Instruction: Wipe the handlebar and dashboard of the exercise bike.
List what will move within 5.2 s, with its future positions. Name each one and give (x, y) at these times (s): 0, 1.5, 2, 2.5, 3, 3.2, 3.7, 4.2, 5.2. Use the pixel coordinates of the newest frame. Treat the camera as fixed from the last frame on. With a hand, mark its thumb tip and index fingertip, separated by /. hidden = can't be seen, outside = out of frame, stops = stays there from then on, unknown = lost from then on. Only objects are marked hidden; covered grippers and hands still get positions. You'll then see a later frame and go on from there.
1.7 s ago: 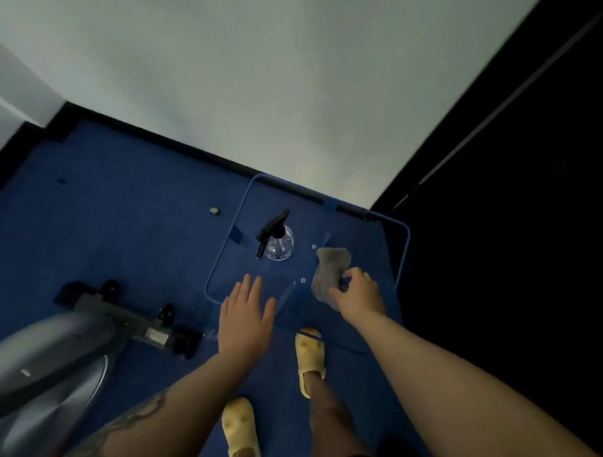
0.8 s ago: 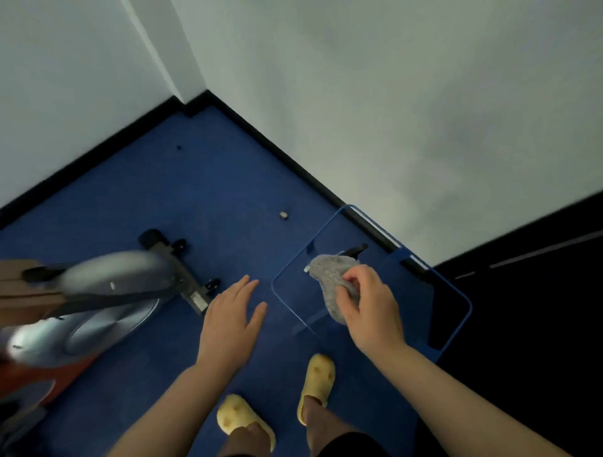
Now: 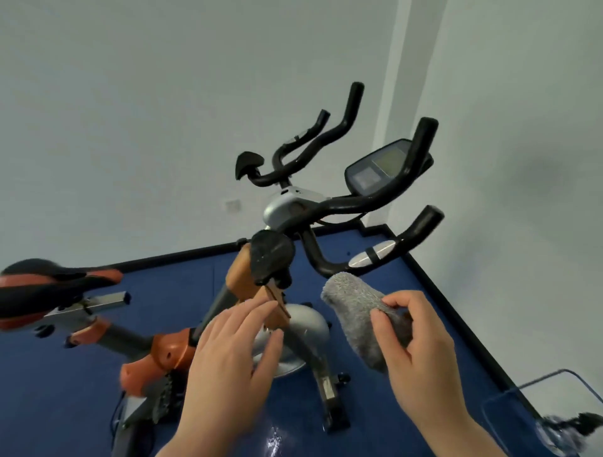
gray cleaning cloth: (363, 316) (274, 257) (259, 240) (251, 244) (287, 246) (279, 235) (310, 222) (304, 238) (369, 246)
left hand: (280, 331)/(281, 303) (239, 235)/(252, 230) (237, 230)/(251, 229) (235, 229)/(251, 232) (249, 239)/(255, 234) (253, 238)/(254, 232) (274, 226)/(278, 213) (279, 223)/(284, 221) (313, 229)/(318, 220)
right hand: (374, 314)/(380, 309) (267, 241)/(277, 241) (258, 228)/(265, 229) (247, 244)/(253, 241) (287, 241)/(296, 239) (277, 232)/(281, 227) (307, 217)/(314, 213) (296, 234)/(302, 233) (359, 252)/(361, 246)

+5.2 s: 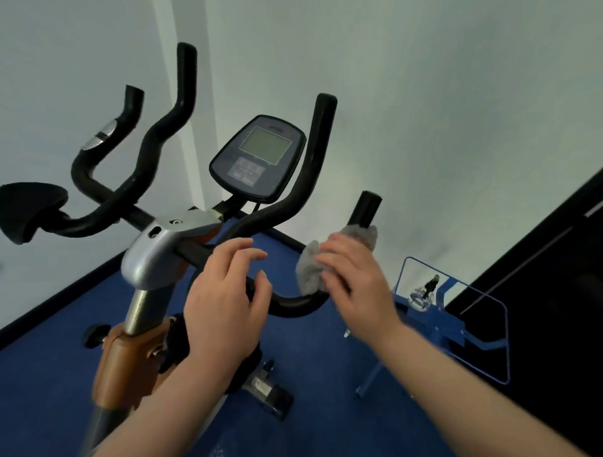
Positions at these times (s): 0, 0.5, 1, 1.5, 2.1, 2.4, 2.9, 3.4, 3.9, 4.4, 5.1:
gray cleaning cloth: (330, 257) (321, 271) (346, 239) (339, 229) (366, 181) (366, 228) (358, 224) (345, 244) (311, 289) (244, 277) (261, 294)
left hand: (262, 272)/(261, 257) (260, 275)/(265, 271) (248, 290)/(258, 286) (247, 292)/(256, 288) (249, 288)/(260, 285) (249, 287)/(260, 286) (248, 288)/(259, 287) (248, 289)/(258, 287) (230, 292)/(241, 282) (204, 290)/(211, 281) (198, 292)/(196, 284)
right hand: (324, 269)/(317, 261) (310, 280)/(306, 278) (344, 248)/(333, 239) (340, 214)/(353, 216) (391, 187)/(367, 190) (364, 233)/(347, 234) (373, 167)/(356, 190) (373, 215)/(351, 221) (284, 299)/(284, 279) (226, 284)/(244, 277) (251, 308)/(262, 288)

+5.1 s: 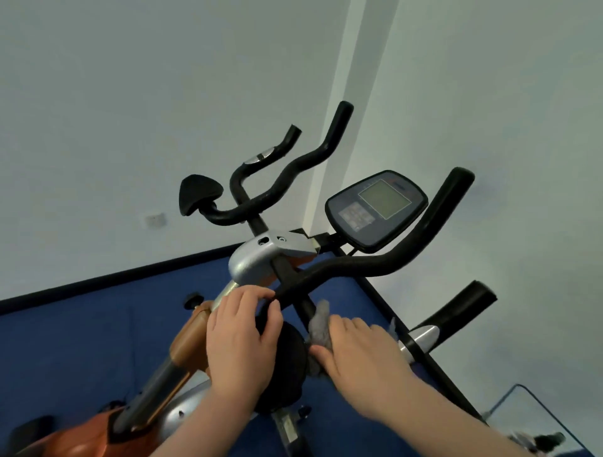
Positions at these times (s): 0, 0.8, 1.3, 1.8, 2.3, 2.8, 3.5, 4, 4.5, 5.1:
gray cleaning cloth: (323, 335) (289, 285) (326, 275) (362, 267) (362, 268) (413, 238) (459, 184) (487, 207) (425, 255) (412, 243)
left hand: (273, 305)/(274, 298) (269, 314)/(255, 310) (274, 308)/(262, 300) (297, 283)/(297, 268) (298, 291)/(297, 280) (362, 263)/(362, 248) (363, 263)/(369, 250) (362, 263)/(368, 250) (363, 263)/(368, 251) (319, 271)/(319, 253)
right hand: (309, 343)/(326, 329) (293, 289)/(285, 277) (314, 266)/(311, 264) (349, 250)/(352, 250) (364, 256)/(367, 262) (426, 237)/(425, 237) (442, 162)/(442, 161) (477, 167)/(485, 194) (433, 226)/(432, 247) (408, 231)/(409, 224)

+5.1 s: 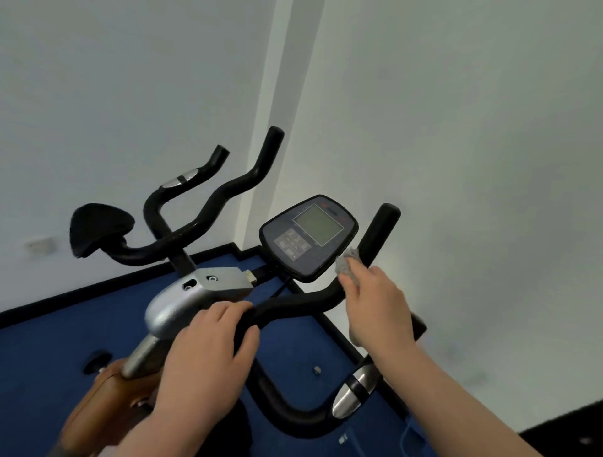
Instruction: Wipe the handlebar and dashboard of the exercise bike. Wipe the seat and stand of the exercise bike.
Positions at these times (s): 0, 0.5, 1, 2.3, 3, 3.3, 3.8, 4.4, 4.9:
gray cleaning cloth: (350, 278) (316, 309) (285, 291) (188, 366) outside outside hidden hidden hidden
left hand: (258, 321)/(257, 298) (232, 329)/(240, 322) (204, 357)/(215, 347) (156, 418)/(179, 432) outside unknown
right hand: (346, 266)/(345, 257) (311, 287)/(310, 282) (273, 289)/(280, 289) (178, 365)/(176, 374) outside outside unknown

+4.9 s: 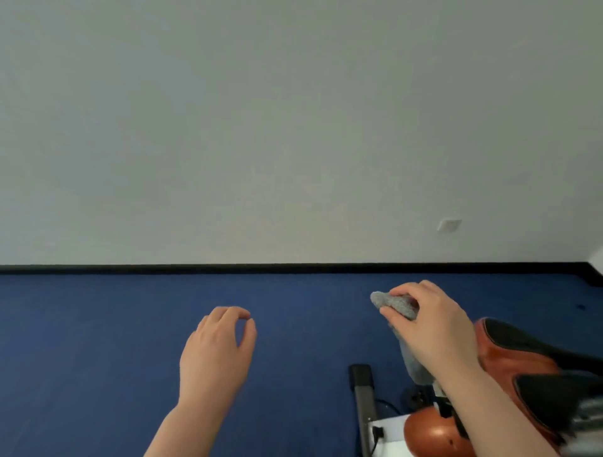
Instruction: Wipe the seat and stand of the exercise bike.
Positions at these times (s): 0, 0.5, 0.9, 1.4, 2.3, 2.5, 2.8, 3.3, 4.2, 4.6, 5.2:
gray cleaning cloth: (403, 320) (436, 250) (470, 205) (517, 175) outside outside outside outside outside outside outside
left hand: (247, 319)/(249, 317) (312, 203)/(314, 205) (390, 162)/(391, 165) (476, 137)/(478, 141) outside outside outside outside outside outside outside
right hand: (382, 308)/(390, 300) (428, 232)/(439, 230) (463, 193)/(471, 191) (516, 167)/(525, 167) outside outside outside outside outside outside outside

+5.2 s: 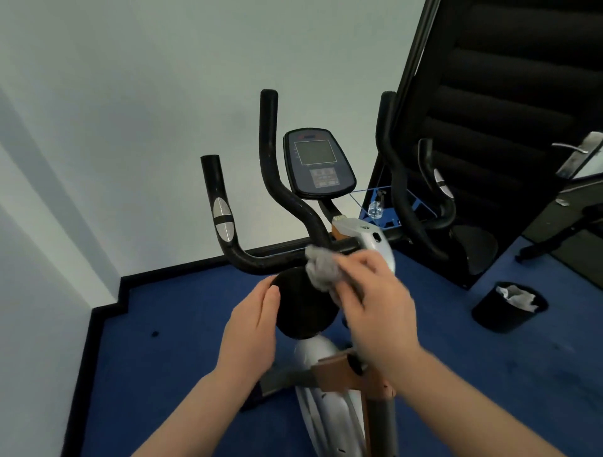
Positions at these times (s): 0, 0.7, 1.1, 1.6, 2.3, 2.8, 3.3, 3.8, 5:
gray cleaning cloth: (324, 270) (294, 376) (317, 273) (374, 288) (322, 226) (321, 226) (316, 223) (308, 205) (329, 247)
left hand: (274, 285)/(294, 277) (277, 273)/(289, 285) (277, 273)/(291, 288) (276, 274)/(294, 283) (301, 249)/(305, 235) (292, 246)/(302, 241) (294, 246)/(303, 239) (238, 184)/(246, 170) (238, 170)/(237, 161)
right hand: (335, 278)/(327, 258) (293, 362)/(291, 368) (322, 276)/(317, 271) (371, 282)/(375, 305) (320, 214)/(325, 216) (322, 212)/(328, 218) (314, 205)/(323, 205) (299, 196)/(310, 191) (315, 241)/(329, 245)

